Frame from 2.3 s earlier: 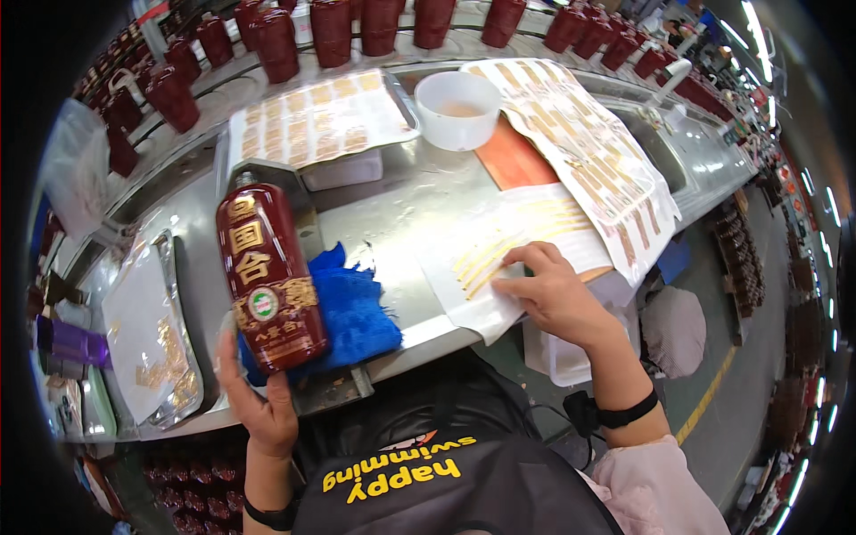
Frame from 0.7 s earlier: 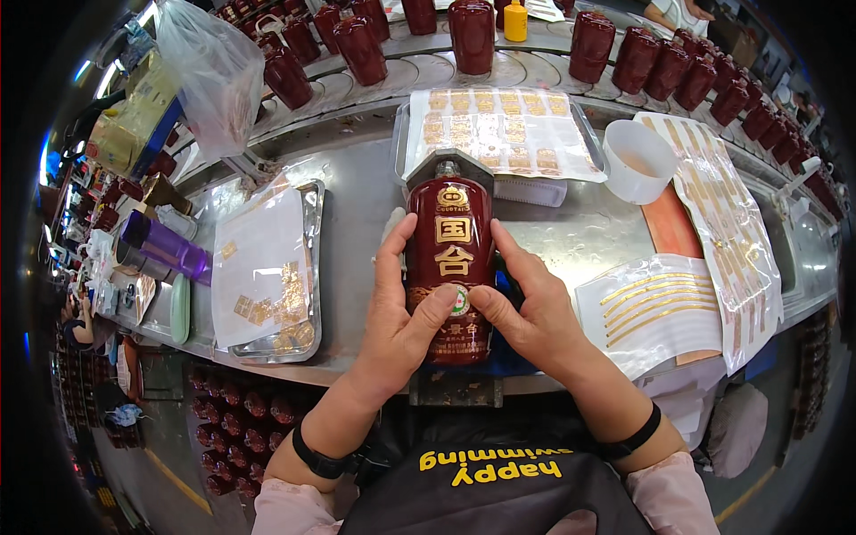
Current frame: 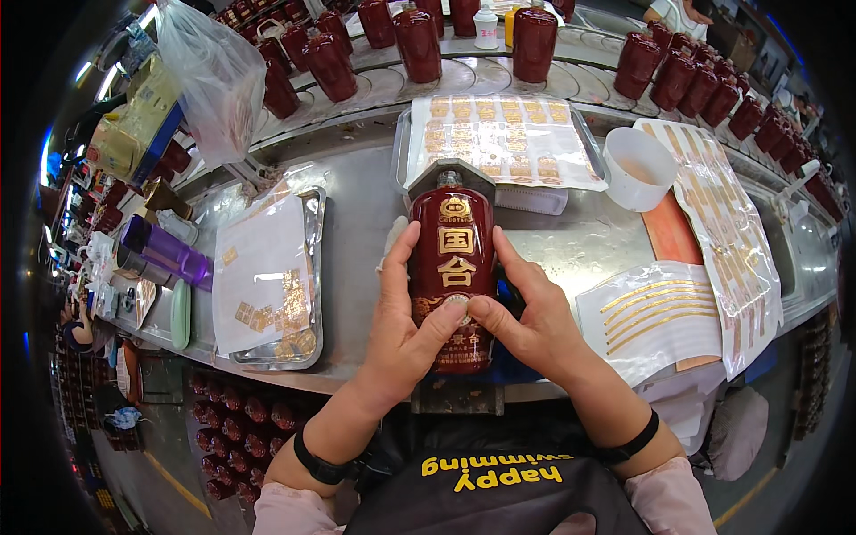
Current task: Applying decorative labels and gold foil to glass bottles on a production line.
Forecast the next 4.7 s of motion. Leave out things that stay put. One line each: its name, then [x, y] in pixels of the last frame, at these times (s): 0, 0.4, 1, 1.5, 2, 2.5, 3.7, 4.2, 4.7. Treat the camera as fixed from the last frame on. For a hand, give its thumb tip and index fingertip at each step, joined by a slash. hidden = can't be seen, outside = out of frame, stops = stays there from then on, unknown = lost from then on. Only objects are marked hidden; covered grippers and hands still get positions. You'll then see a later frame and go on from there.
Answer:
green plastic scraper: hidden hidden hidden hidden [517, 261] [520, 302] [514, 311] [515, 307] [516, 303]
left hand: [461, 304]/[415, 226] [452, 304]/[414, 227] [456, 300]/[416, 223] [460, 299]/[417, 219] [444, 295]/[420, 223] [453, 385]/[405, 257] [435, 315]/[411, 247] [470, 370]/[407, 278] [456, 368]/[454, 326]
right hand: [469, 308]/[500, 228] [467, 314]/[501, 229] [469, 311]/[502, 227] [469, 311]/[503, 225] [507, 267]/[522, 245] [509, 286]/[516, 264] [507, 296]/[513, 272] [519, 325]/[494, 280] [512, 336]/[483, 293]

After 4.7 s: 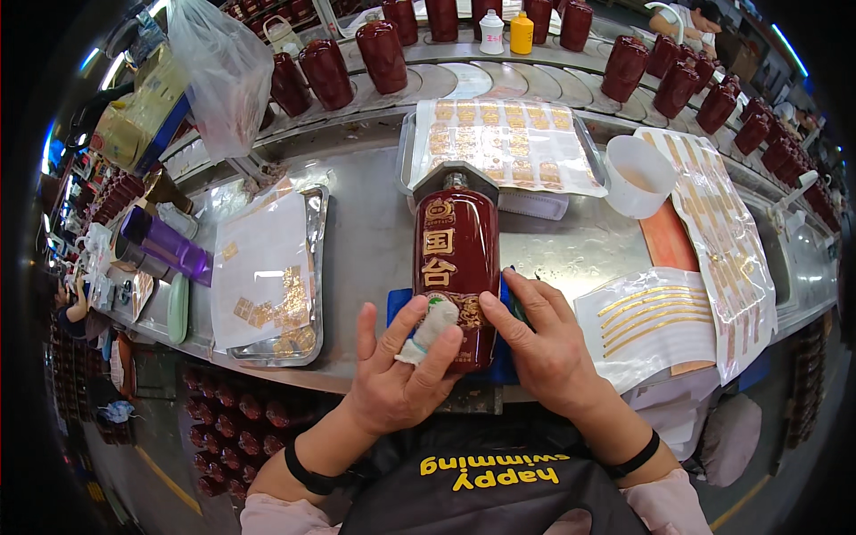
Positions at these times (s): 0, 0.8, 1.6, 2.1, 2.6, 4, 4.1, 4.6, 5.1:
dark red bottle with gold lettering: [455, 273] [459, 268] [456, 272] [464, 276] [450, 266] [435, 269] [455, 271] [460, 273] [451, 265]
green plastic scraper: [516, 305] [538, 321] [507, 311] [532, 320] hidden hidden hidden hidden [536, 317]
thin gold foil strip: hidden hidden hidden hidden hidden [627, 332] [630, 331] [609, 337] [488, 365]
left hand: [456, 368]/[456, 325] [478, 378]/[486, 306] [458, 366]/[419, 299] [467, 384]/[467, 298] [445, 346]/[399, 264] [416, 351]/[379, 295] [427, 353]/[395, 297] [463, 361]/[425, 293] [478, 381]/[465, 355]
right hand: [512, 337]/[485, 293] [533, 331]/[532, 283] [503, 300]/[514, 277] [527, 298]/[534, 284] [684, 333]/[677, 305] [639, 335]/[641, 328] [645, 336]/[646, 332] [628, 350]/[632, 348] [509, 371]/[516, 360]

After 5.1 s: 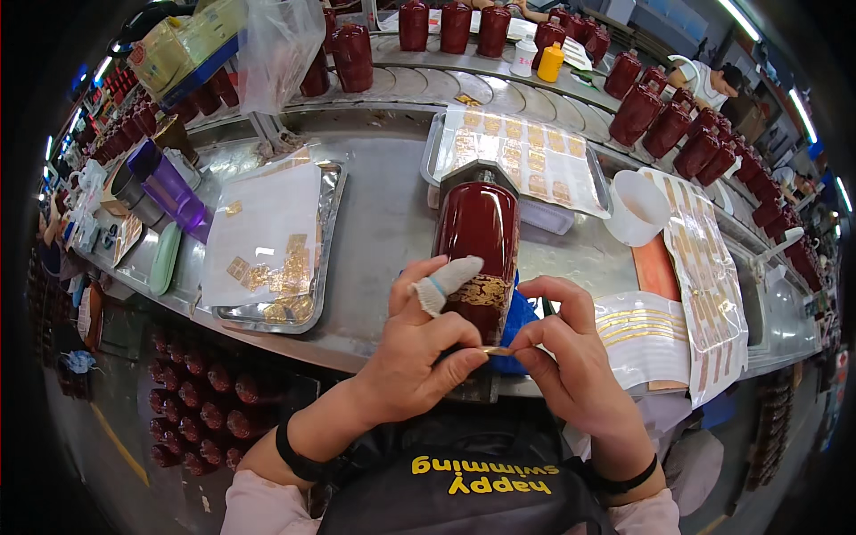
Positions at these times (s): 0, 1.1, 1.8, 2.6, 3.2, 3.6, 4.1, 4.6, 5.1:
dark red bottle with gold lettering: [476, 251] [473, 249] [470, 257] [467, 258] [463, 257] stops
thin gold foil strip: [498, 350] [497, 344] [485, 343] [481, 342] [483, 344] [484, 346] [482, 343] [475, 345] [467, 344]
left hand: [487, 364]/[474, 340] [482, 341]/[483, 285] [449, 324]/[419, 258] [446, 337]/[435, 331] [445, 332]/[418, 285] unknown

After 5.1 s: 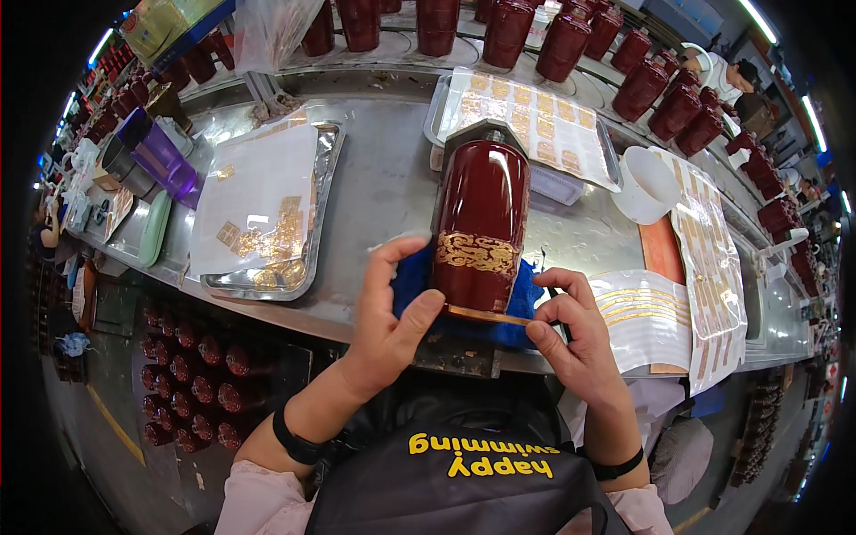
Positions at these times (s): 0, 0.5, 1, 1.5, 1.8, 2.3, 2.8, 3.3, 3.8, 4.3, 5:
thin gold foil strip: [487, 316] [498, 319] [505, 321] [507, 321] [502, 319] [498, 317] [501, 318] [494, 316] stops
left hand: [440, 295]/[424, 247] [446, 344]/[462, 339] [449, 346]/[470, 354] [454, 337]/[470, 346] [450, 337]/[468, 344] [446, 336]/[468, 343] [453, 340]/[468, 346] [441, 340]/[458, 345] [447, 347]/[466, 345] [452, 345]/[474, 346] [446, 343]/[467, 344]

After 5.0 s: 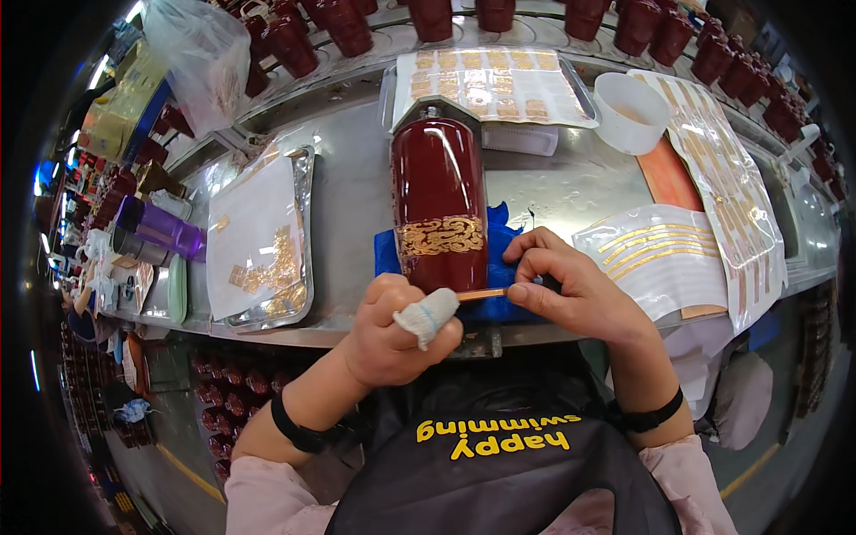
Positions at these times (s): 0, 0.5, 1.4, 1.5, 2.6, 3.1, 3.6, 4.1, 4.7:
green plastic scraper: [550, 284] [549, 283] [544, 282] [543, 282] [533, 281] [532, 281] [537, 280] [539, 282] [524, 313]
thin gold foil strip: [479, 294] [487, 293] [483, 292] [473, 295] [470, 296] [469, 295] [470, 297] [470, 296] [446, 299]
left hand: [441, 331]/[455, 328] [449, 327]/[466, 327] [447, 321]/[462, 324] [440, 325]/[450, 328] [443, 325]/[459, 325] [440, 327]/[456, 328] [442, 322]/[456, 328] [445, 327]/[459, 325] [459, 299]/[443, 278]
right hand: [512, 299]/[527, 293] [509, 297]/[526, 291] [505, 298]/[520, 291] [503, 298]/[519, 291] [497, 296]/[509, 287] [497, 293]/[511, 286] [502, 289]/[516, 283] [508, 285]/[512, 278] [519, 300]/[506, 279]

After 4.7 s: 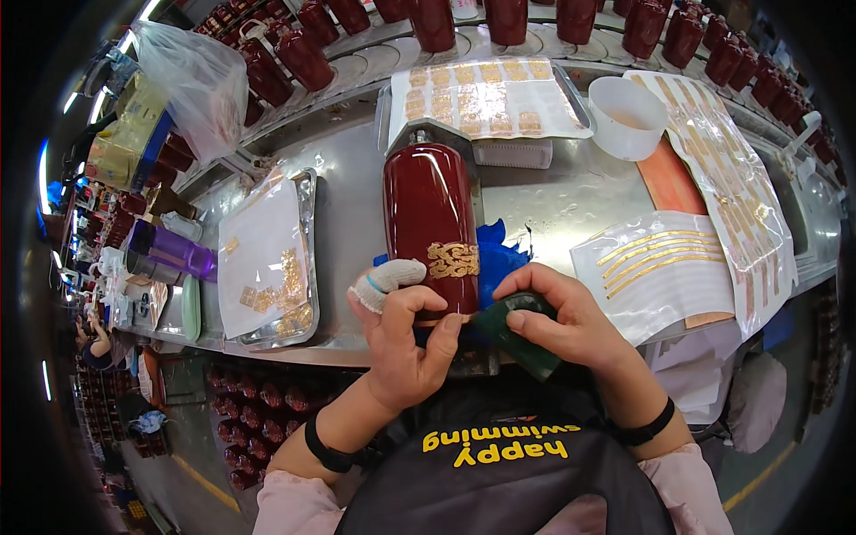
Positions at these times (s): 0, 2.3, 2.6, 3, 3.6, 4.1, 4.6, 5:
green plastic scraper: [519, 332] [515, 333] [515, 331] [514, 329] [528, 318] [485, 299] [491, 303] [490, 304]
left hand: [454, 320]/[437, 301] [452, 321]/[435, 295] [460, 318]/[441, 290] [443, 339]/[440, 329] [456, 339]/[478, 337] [454, 314]/[433, 259] [447, 319]/[414, 260] [446, 319]/[400, 256]

